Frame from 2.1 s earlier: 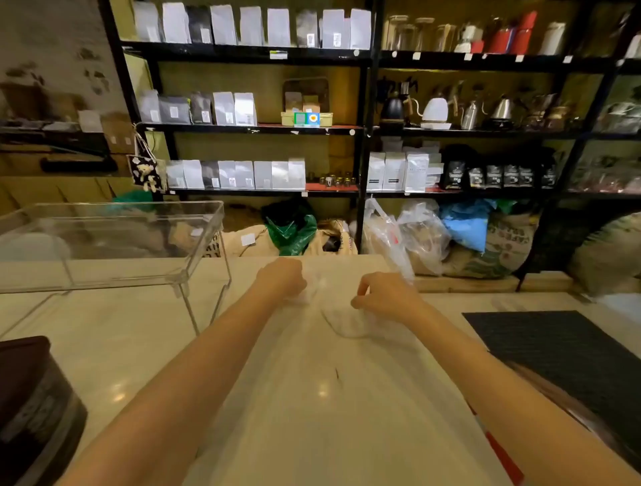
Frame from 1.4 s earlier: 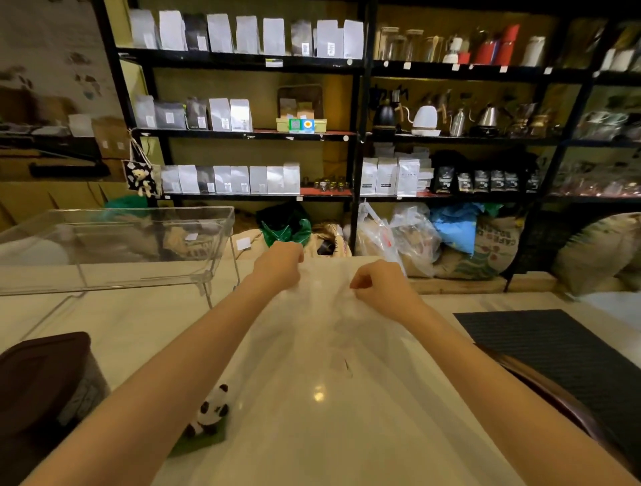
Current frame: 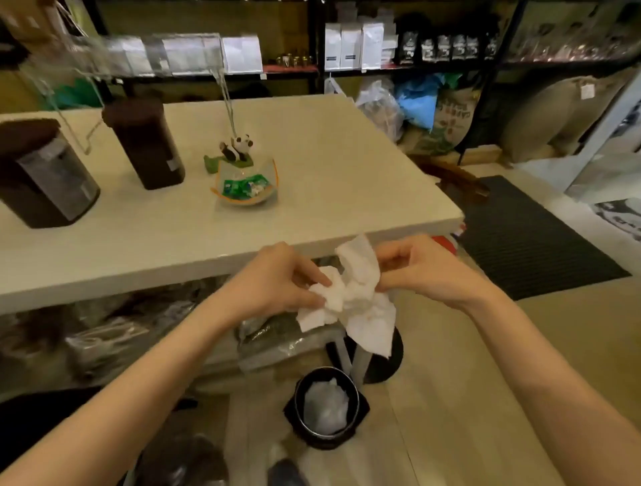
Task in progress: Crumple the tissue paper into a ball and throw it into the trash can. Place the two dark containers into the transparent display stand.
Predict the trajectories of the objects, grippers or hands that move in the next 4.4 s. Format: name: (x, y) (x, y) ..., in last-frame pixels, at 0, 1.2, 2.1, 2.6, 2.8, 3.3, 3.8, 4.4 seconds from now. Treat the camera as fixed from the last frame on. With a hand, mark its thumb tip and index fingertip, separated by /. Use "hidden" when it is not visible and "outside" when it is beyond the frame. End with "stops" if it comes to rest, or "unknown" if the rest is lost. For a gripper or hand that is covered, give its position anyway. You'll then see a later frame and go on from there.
white tissue paper: (353, 295) (326, 396) (320, 416) hidden hidden hidden hidden hidden
dark brown lidded container: (42, 172) (42, 172) (42, 172) (42, 172) (42, 172) (70, 186) (63, 184) outside
left hand: (327, 303)/(333, 284) (321, 415)/(320, 408) (320, 343)/(316, 330) (197, 169)/(195, 151) (106, 123)/(95, 86) (46, 195)/outside (52, 204)/(21, 159) outside
right hand: (369, 286)/(352, 274) (332, 417)/(330, 413) (328, 332)/(324, 316) (215, 190)/(219, 172) (153, 143)/(152, 124) (42, 191)/(66, 136) (28, 193)/(51, 145) outside

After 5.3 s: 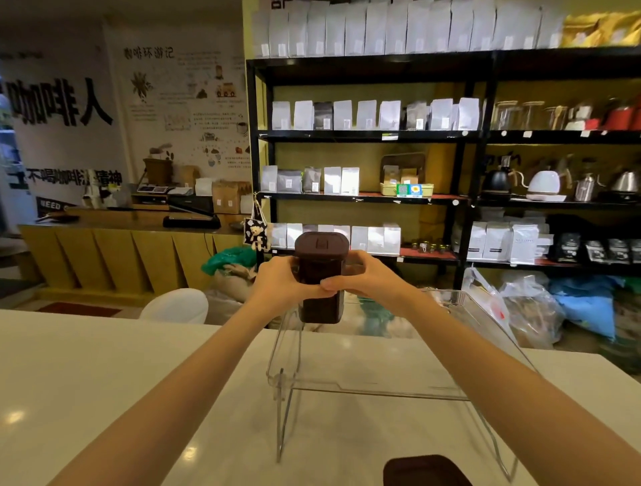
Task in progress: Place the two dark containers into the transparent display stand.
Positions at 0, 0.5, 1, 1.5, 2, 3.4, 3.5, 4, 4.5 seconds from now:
dark brown lidded container: (425, 474) (425, 474) (425, 474) (425, 474) (425, 474) (390, 286) (385, 287) (372, 286) (362, 281)
left hand: (334, 288)/(318, 267) (323, 290)/(306, 271) (324, 294)/(309, 275) (353, 330)/(334, 304) outside/(389, 470) (399, 309)/(394, 273) (394, 307)/(390, 272) (373, 292)/(369, 270) (360, 282)/(350, 278)
right hand: (321, 284)/(331, 258) (313, 284)/(323, 261) (321, 289)/(334, 276) (413, 349)/(401, 324) outside (410, 313)/(410, 288) (404, 310)/(404, 289) (384, 296)/(386, 280) (372, 293)/(388, 277)

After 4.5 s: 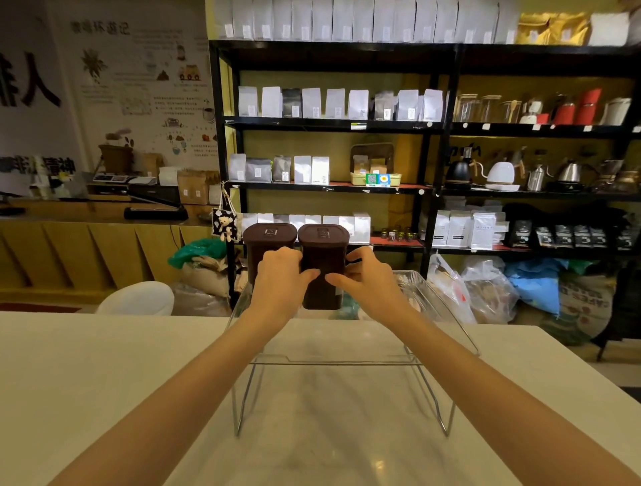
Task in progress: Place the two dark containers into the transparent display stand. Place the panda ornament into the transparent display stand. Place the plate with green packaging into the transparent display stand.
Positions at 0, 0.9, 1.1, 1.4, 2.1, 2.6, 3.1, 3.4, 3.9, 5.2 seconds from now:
panda ornament on green base: outside outside outside outside outside (464, 310) (410, 269) (405, 274) stops
left hand: (317, 263)/(307, 260) (388, 307)/(371, 283) (475, 420)/(442, 360) outside/(468, 463) outside/(465, 477) (444, 330)/(433, 297) (386, 272)/(376, 278) (377, 287)/(379, 283) (376, 289)/(380, 283) outside
right hand: (327, 274)/(344, 258) (455, 343)/(441, 312) (522, 432)/(503, 370) outside/(505, 456) outside/(508, 473) (488, 312)/(476, 284) (421, 267)/(416, 251) (416, 268)/(413, 254) (415, 269)/(415, 256) outside

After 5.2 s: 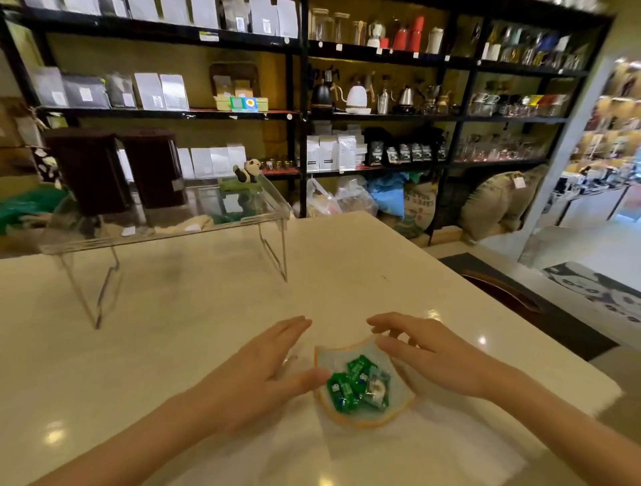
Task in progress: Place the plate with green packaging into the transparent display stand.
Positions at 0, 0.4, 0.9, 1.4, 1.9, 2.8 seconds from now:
orange-rimmed plate with green packets: (362, 384) (361, 384) (313, 296) (246, 169) (246, 178) (243, 184)
left hand: (330, 375)/(322, 309) (359, 456)/(328, 339) (300, 331)/(290, 270) (236, 188)/(233, 157) (241, 186)/(236, 172) (236, 185)/(233, 179)
right hand: (377, 335)/(359, 315) (389, 365)/(368, 345) (343, 288)/(327, 265) (278, 166)/(265, 156) (273, 174)/(260, 169) (267, 172)/(261, 173)

